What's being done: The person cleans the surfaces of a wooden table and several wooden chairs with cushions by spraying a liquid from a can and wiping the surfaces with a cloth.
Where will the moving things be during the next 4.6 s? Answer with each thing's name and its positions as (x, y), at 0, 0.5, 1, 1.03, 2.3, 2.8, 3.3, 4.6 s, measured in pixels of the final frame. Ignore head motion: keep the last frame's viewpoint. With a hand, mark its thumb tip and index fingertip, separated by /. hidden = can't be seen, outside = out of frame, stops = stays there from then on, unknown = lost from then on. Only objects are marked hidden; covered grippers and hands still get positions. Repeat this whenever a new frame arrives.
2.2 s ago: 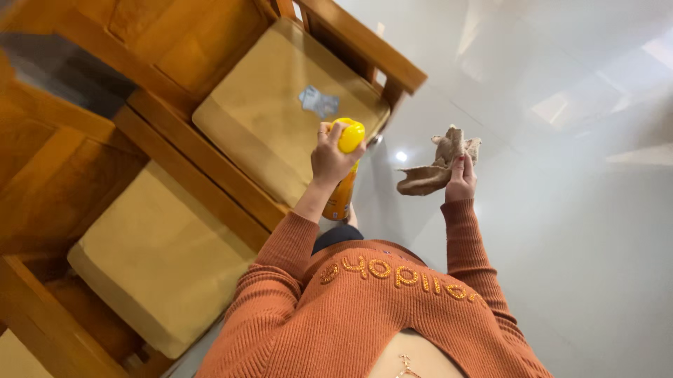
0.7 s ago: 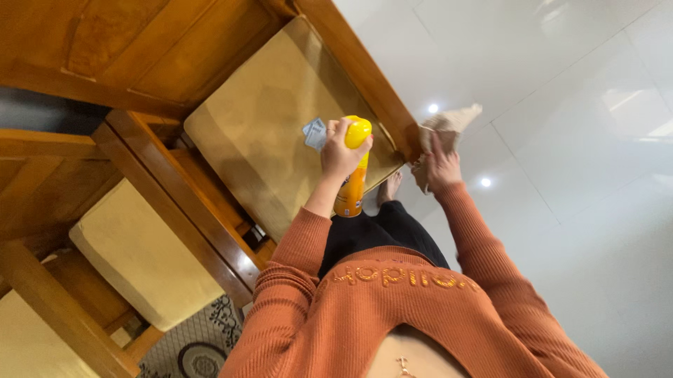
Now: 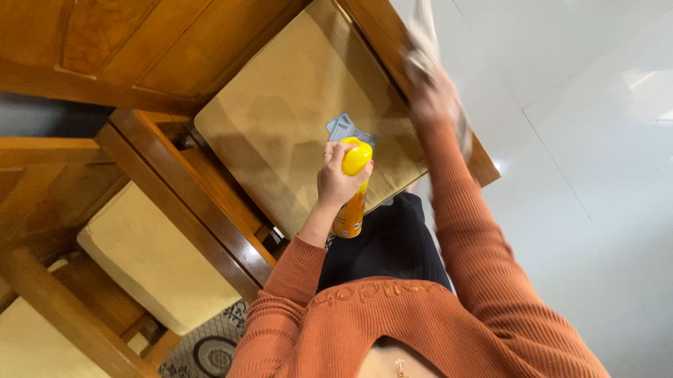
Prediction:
orange spray can with yellow cap: (352, 187) (356, 170) (359, 148) (359, 148) (329, 107) (313, 106) (258, 124) (217, 166)
beige cleaning cloth: (433, 68) (479, 133) (489, 148) (495, 157) outside (402, 25) outside (259, 96)
left hand: (371, 164)/(352, 150) (378, 149)/(361, 133) (381, 129)/(363, 112) (380, 127)/(363, 110) (341, 83)/(318, 75) (323, 80)/(299, 74) (262, 98)/(237, 95) (212, 142)/(188, 144)
right hand: (417, 94)/(417, 76) (435, 123)/(455, 101) (464, 147)/(469, 118) (470, 161)/(479, 131) (344, 2)/outside (400, 34)/(412, 3) outside (287, 104)/(266, 82)

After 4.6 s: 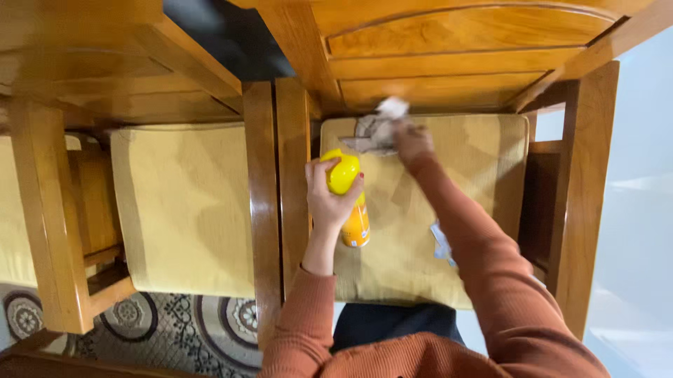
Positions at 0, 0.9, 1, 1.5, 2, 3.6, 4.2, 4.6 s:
orange spray can with yellow cap: (348, 196) (362, 171) (359, 171) (343, 177) (341, 179) (408, 140) (290, 143) (292, 155)
beige cleaning cloth: (379, 128) (545, 65) (528, 63) (347, 68) (325, 68) hidden outside outside
left hand: (359, 171)/(338, 159) (380, 152)/(357, 136) (377, 151)/(355, 135) (356, 156)/(333, 143) (350, 160)/(325, 147) (433, 121)/(405, 97) (301, 117)/(258, 102) (297, 130)/(257, 115)
right hand: (397, 151)/(394, 121) (527, 64)/(539, 49) (499, 66)/(507, 51) (341, 91)/(337, 67) (308, 109)/(320, 54) unknown

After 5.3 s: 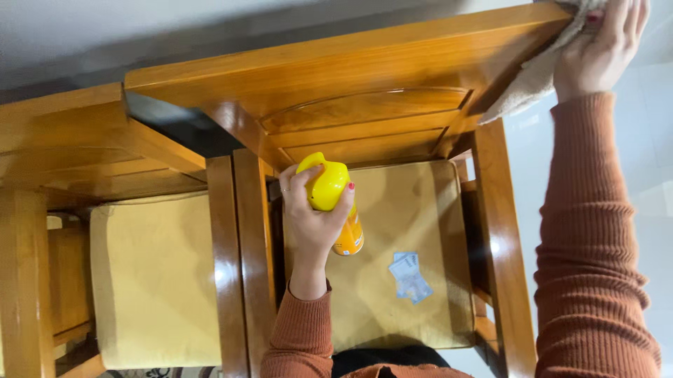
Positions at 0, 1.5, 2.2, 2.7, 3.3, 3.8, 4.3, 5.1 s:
orange spray can with yellow cap: (336, 205) (437, 192) (407, 244) (387, 273) (354, 263) (305, 266) (253, 287) (228, 297)
beige cleaning cloth: (538, 71) (461, 127) (486, 142) (514, 251) (421, 188) (360, 141) (287, 143) (282, 184)
left hand: (349, 184)/(319, 168) (454, 178)/(431, 157) (421, 226)/(398, 212) (401, 254)/(378, 242) (367, 243)/(346, 232) (314, 247)/(289, 240) (263, 269)/(235, 264) (243, 277)/(214, 273)
right hand: (601, 38)/outside (473, 115)/(475, 96) (452, 167)/(461, 142) (479, 260)/(499, 241) (432, 174)/(439, 162) (365, 144)/(373, 125) (275, 135)/(263, 115) (279, 205)/(273, 182)

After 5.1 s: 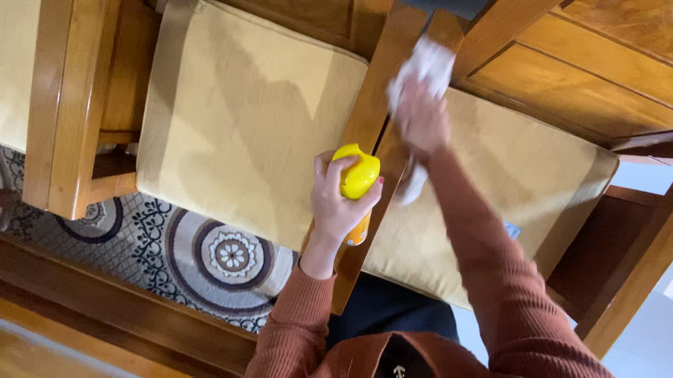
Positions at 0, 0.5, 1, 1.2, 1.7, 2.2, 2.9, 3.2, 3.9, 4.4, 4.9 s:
orange spray can with yellow cap: (356, 194) (344, 222) (341, 217) (337, 222) (326, 277) (318, 335) (313, 259) (310, 233) (302, 222) (321, 195) (312, 211)
beige cleaning cloth: (421, 89) (408, 113) (399, 126) (424, 69) (412, 118) (339, 230) (355, 242) (357, 249) (364, 168) (405, 75) (397, 94)
left hand: (379, 181)/(353, 160) (366, 204)/(340, 184) (362, 201)/(338, 181) (360, 207)/(335, 186) (346, 259)/(322, 243) (334, 310)/(310, 298) (338, 233)/(320, 217) (341, 208)/(327, 189) (331, 197)/(314, 177) (346, 171)/(324, 151) (336, 186)/(315, 169)
right hand: (403, 112)/(410, 82) (378, 149)/(387, 119) (374, 143)/(385, 114) (401, 80)/(419, 50) (387, 131)/(400, 107) (321, 277)/(319, 249) (364, 225)/(377, 210) (368, 237)/(381, 222) (341, 149)/(355, 121) (395, 37)/(409, 5) (376, 84)/(387, 57)

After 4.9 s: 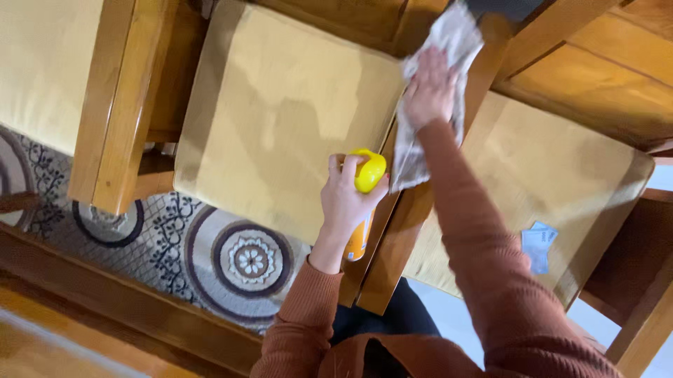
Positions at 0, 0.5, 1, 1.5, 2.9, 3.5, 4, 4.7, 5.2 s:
orange spray can with yellow cap: (362, 202) (330, 239) (305, 268) (304, 269) (314, 261) (343, 185) (328, 178) (207, 197) (154, 159)
beige cleaning cloth: (434, 89) (389, 200) (398, 179) (373, 242) (406, 221) (463, 102) (462, 99) (345, 210) (305, 187)
left hand: (386, 177)/(364, 160) (360, 219)/(342, 198) (335, 251)/(320, 230) (337, 255)/(325, 234) (347, 251)/(336, 230) (373, 178)/(361, 155) (357, 170)/(344, 149) (234, 182)/(217, 162) (180, 146)/(157, 124)
right hand: (414, 80)/(425, 53) (364, 203)/(374, 176) (377, 173)/(389, 151) (346, 255)/(355, 234) (399, 216)/(411, 200) (457, 93)/(468, 68) (469, 52)/(477, 39) (355, 198)/(357, 199) (328, 187)/(327, 178)

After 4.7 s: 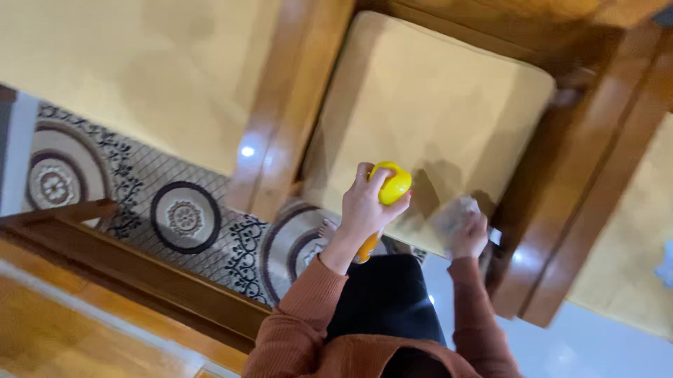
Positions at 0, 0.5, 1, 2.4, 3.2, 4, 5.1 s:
orange spray can with yellow cap: (380, 209) (347, 171) (448, 57) (412, 46) (420, 41) (396, 21) (404, 34)
beige cleaning cloth: (461, 223) (430, 199) (514, 142) (470, 5) (587, 12) outside (573, 29)
left hand: (410, 195)/(393, 175) (376, 158)/(357, 137) (486, 51)/(474, 20) (431, 39)/(419, 6) (439, 44)/(428, 7) (417, 14)/outside (424, 28)/outside
right hand: (474, 211)/(472, 212) (462, 200)/(456, 190) (554, 158)/(562, 139) (491, 11)/outside (648, 13)/outside outside (602, 23)/(612, 22)

